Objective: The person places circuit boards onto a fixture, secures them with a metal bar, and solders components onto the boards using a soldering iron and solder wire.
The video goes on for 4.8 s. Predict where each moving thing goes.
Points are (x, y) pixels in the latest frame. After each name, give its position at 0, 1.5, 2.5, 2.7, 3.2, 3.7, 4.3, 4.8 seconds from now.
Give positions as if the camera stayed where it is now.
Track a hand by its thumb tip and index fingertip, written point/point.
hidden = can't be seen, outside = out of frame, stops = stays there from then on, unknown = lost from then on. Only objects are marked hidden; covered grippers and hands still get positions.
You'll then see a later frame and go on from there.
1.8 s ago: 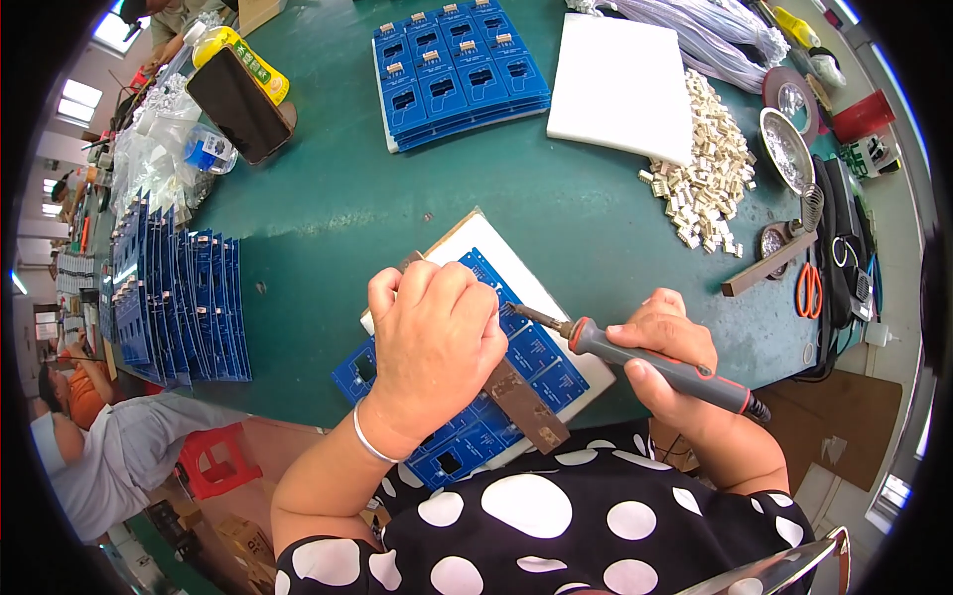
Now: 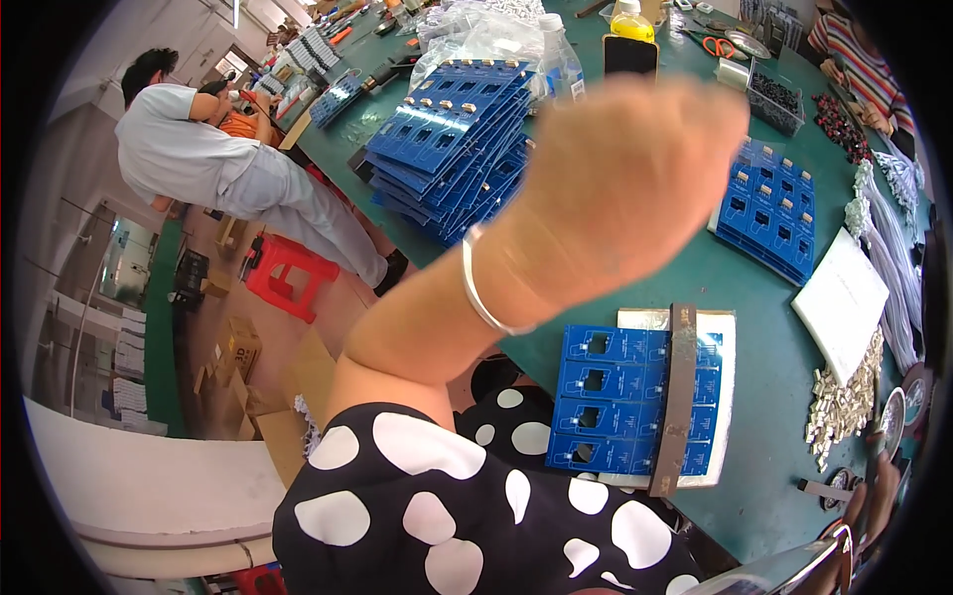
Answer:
grey and red soldering iron: hidden (733, 495) (735, 490) (735, 511) (729, 514) (729, 510) (732, 504) (727, 524)
solder wire: hidden (684, 409) (689, 410) (686, 428) (687, 434) (687, 430) (691, 421) (687, 442)
left hand: (700, 156)/(695, 149) (657, 406)/(666, 404) (663, 409)/(674, 407) (664, 423)/(675, 422) (666, 431)/(677, 429) (668, 428)/(681, 425) (672, 420)/(685, 416) (664, 436)/(674, 438)
right hand: (858, 497)/(875, 463) (717, 498)/(733, 472) (723, 496)/(738, 470) (727, 514)/(738, 490) (718, 520)/(731, 496) (719, 516)/(732, 492) (722, 510)/(734, 486) (716, 528)/(726, 507)

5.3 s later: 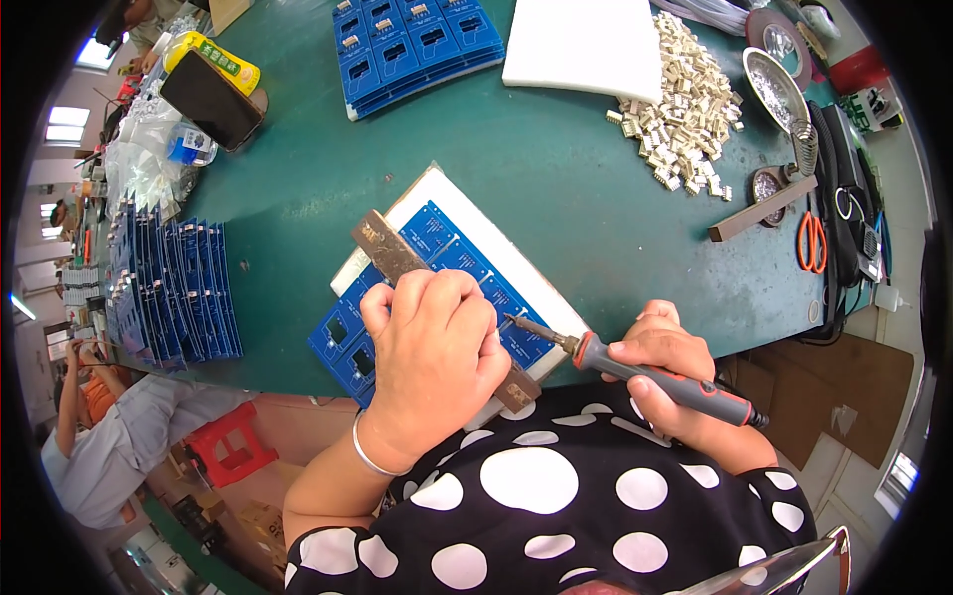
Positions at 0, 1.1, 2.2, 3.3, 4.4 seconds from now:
grey and red soldering iron: (633, 370) (662, 373) (654, 381) (673, 403) (659, 397)
solder wire: hidden (506, 340) hidden (526, 356) (526, 346)
right hand: (625, 384)/(613, 353) (656, 388)/(644, 356) (644, 397)/(633, 366) (662, 408)/(651, 383) (647, 405)/(636, 380)

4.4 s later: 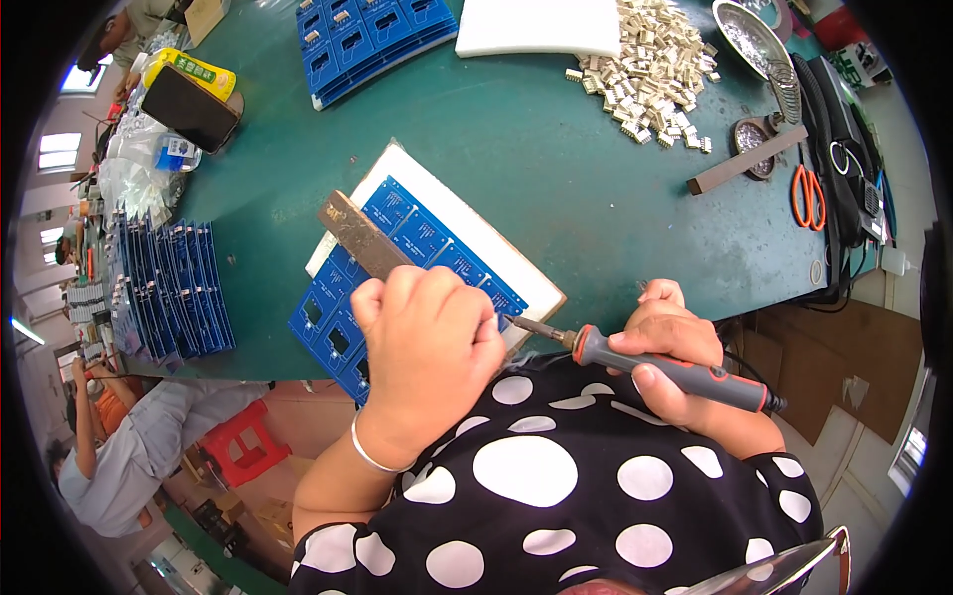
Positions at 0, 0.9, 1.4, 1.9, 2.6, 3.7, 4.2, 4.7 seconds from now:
grey and red soldering iron: (636, 363) (772, 233) (758, 154) (770, 180) stops
long brown metal bar: (392, 263) (392, 263) (392, 263) (423, 263) (638, 203) (622, 246) stops
blue circuit board panel: (417, 256) (417, 256) (417, 256) (391, 312) (119, 323) (125, 287) stops
white foam pad with cardboard backing: (436, 250) (436, 250) (436, 250) (436, 250) (436, 250) (441, 271) outside outside
left hand: (475, 326)/(476, 323) (227, 319)/(227, 339) (238, 351)/(261, 362) (363, 373)/(385, 371) (134, 398)/(107, 379) (99, 355)/(108, 330) (212, 36)/(255, 29) (304, 16)/(321, 32)
right hand: (628, 373)/(615, 347) (788, 248)/(785, 233) (779, 174)/(761, 166) (433, 273)/(433, 215) (636, 216)/(626, 159) (532, 336)/(463, 316) outside outside

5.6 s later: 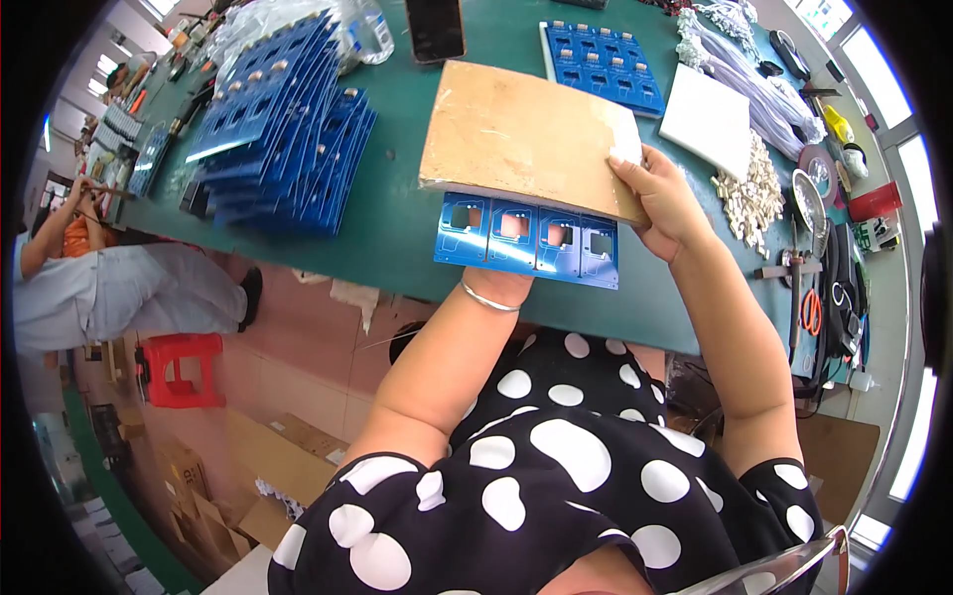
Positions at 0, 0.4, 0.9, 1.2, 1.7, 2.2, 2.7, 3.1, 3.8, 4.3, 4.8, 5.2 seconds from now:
grey and red soldering iron: (797, 283) (797, 283) (797, 283) (797, 283) (797, 283) (797, 283) (797, 283) (797, 283) (792, 284) (622, 283) (712, 228) (663, 278)
solder wire: hidden hidden hidden hidden hidden hidden hidden hidden (529, 284) (588, 316) (503, 239) (515, 237)
long brown metal bar: (710, 292) (710, 292) (710, 292) (710, 292) (710, 292) (705, 277) (634, 231) (600, 239) stops
blue circuit board panel: (529, 231) (525, 290) (583, 193) (594, 297) (560, 265) stops
white foam pad with cardboard backing: (533, 141) (543, 201) (644, 172) (628, 280) (583, 256) stops
left hand: (513, 104)/(555, 98) (538, 150)/(587, 124) (608, 148)/(649, 146) (645, 321)/(670, 282) (592, 307)/(628, 287) (596, 309)/(629, 287) (584, 304)/(613, 270) (484, 227)/(484, 197) (520, 270)/(523, 257) (579, 317)/(575, 301) (474, 252)/(471, 247) (494, 253)/(495, 244)
right hand: (613, 151)/(611, 143) (585, 166)/(603, 111) (638, 197)/(684, 152) (646, 361)/(682, 321) (632, 367)/(634, 365) (699, 319)/(720, 300) (641, 281)/(660, 256) (631, 275)/(653, 240) (790, 304)/(797, 297) (588, 345)/(610, 315) (691, 274)/(703, 221) (644, 294)/(669, 262)

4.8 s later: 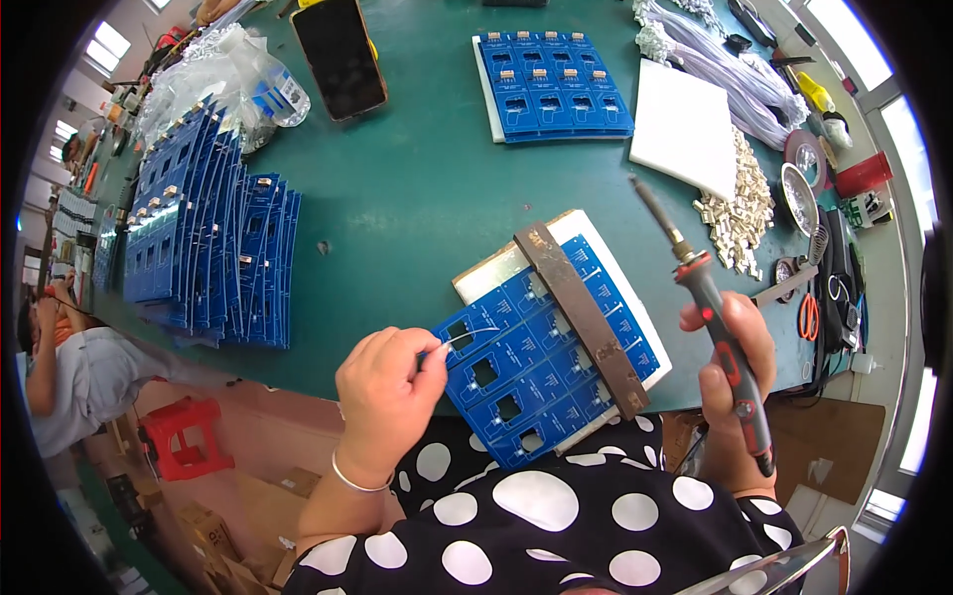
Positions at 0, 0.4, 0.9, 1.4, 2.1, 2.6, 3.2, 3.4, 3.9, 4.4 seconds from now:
grey and red soldering iron: (712, 312) (652, 371) (629, 353) (623, 347) (615, 339) (622, 353) (620, 350) (620, 342) (615, 379) (613, 376)
solder wire: (468, 335) (481, 327) (490, 322) (494, 322) (493, 309) (499, 323) (500, 315) (491, 313) (500, 335) (502, 330)
left hand: (438, 353)/(432, 354) (461, 347)/(459, 344) (466, 344)/(466, 337) (468, 342)/(468, 337) (471, 325)/(472, 321) (477, 339)/(478, 336) (479, 330)/(478, 326) (474, 330)/(471, 328) (481, 348)/(477, 347) (483, 340)/(481, 339)
right hand: (684, 359)/(702, 312) (631, 386)/(660, 350) (613, 355)/(613, 335) unknown

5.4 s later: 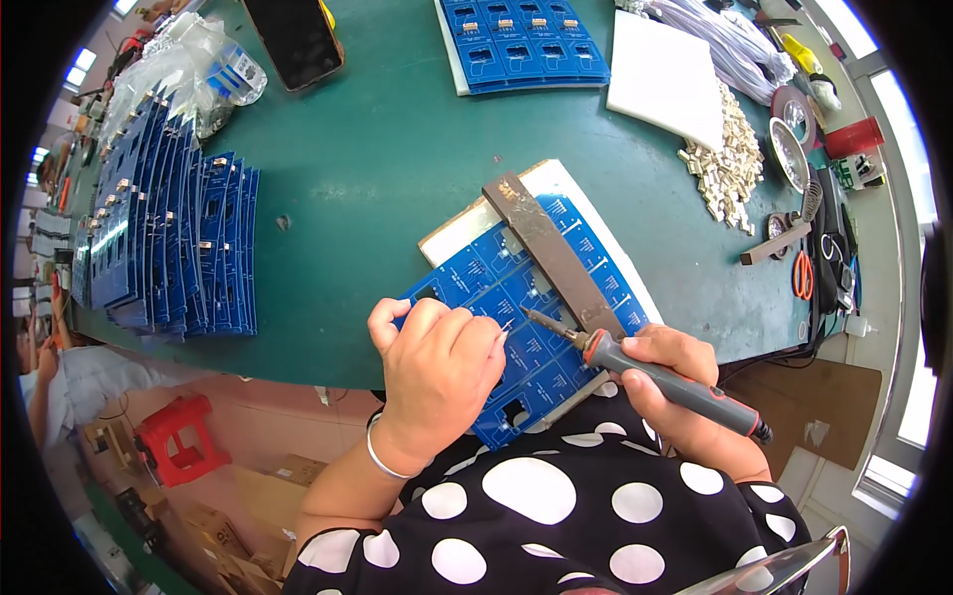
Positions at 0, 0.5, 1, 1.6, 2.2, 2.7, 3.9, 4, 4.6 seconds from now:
grey and red soldering iron: (636, 370) (627, 369) (623, 363) (620, 355) (597, 368) (643, 392) (629, 376) stops
solder wire: (506, 327) (506, 319) (504, 311) (499, 305) (558, 397) (480, 345) (482, 347) (481, 347) (489, 350)
left hand: (495, 337)/(490, 340) (491, 327)/(487, 336) (488, 319)/(486, 329) (483, 309)/(482, 315) (537, 400)/(538, 396) (441, 373)/(440, 376) (444, 373)/(440, 377) (443, 373)/(440, 374) (452, 377)/(450, 377)
right hand: (614, 382)/(626, 348) (600, 381)/(614, 349) (595, 376)/(609, 342) (592, 370)/(604, 335) (562, 406)/(574, 382) (637, 402)/(631, 367) (616, 382)/(611, 352) stops

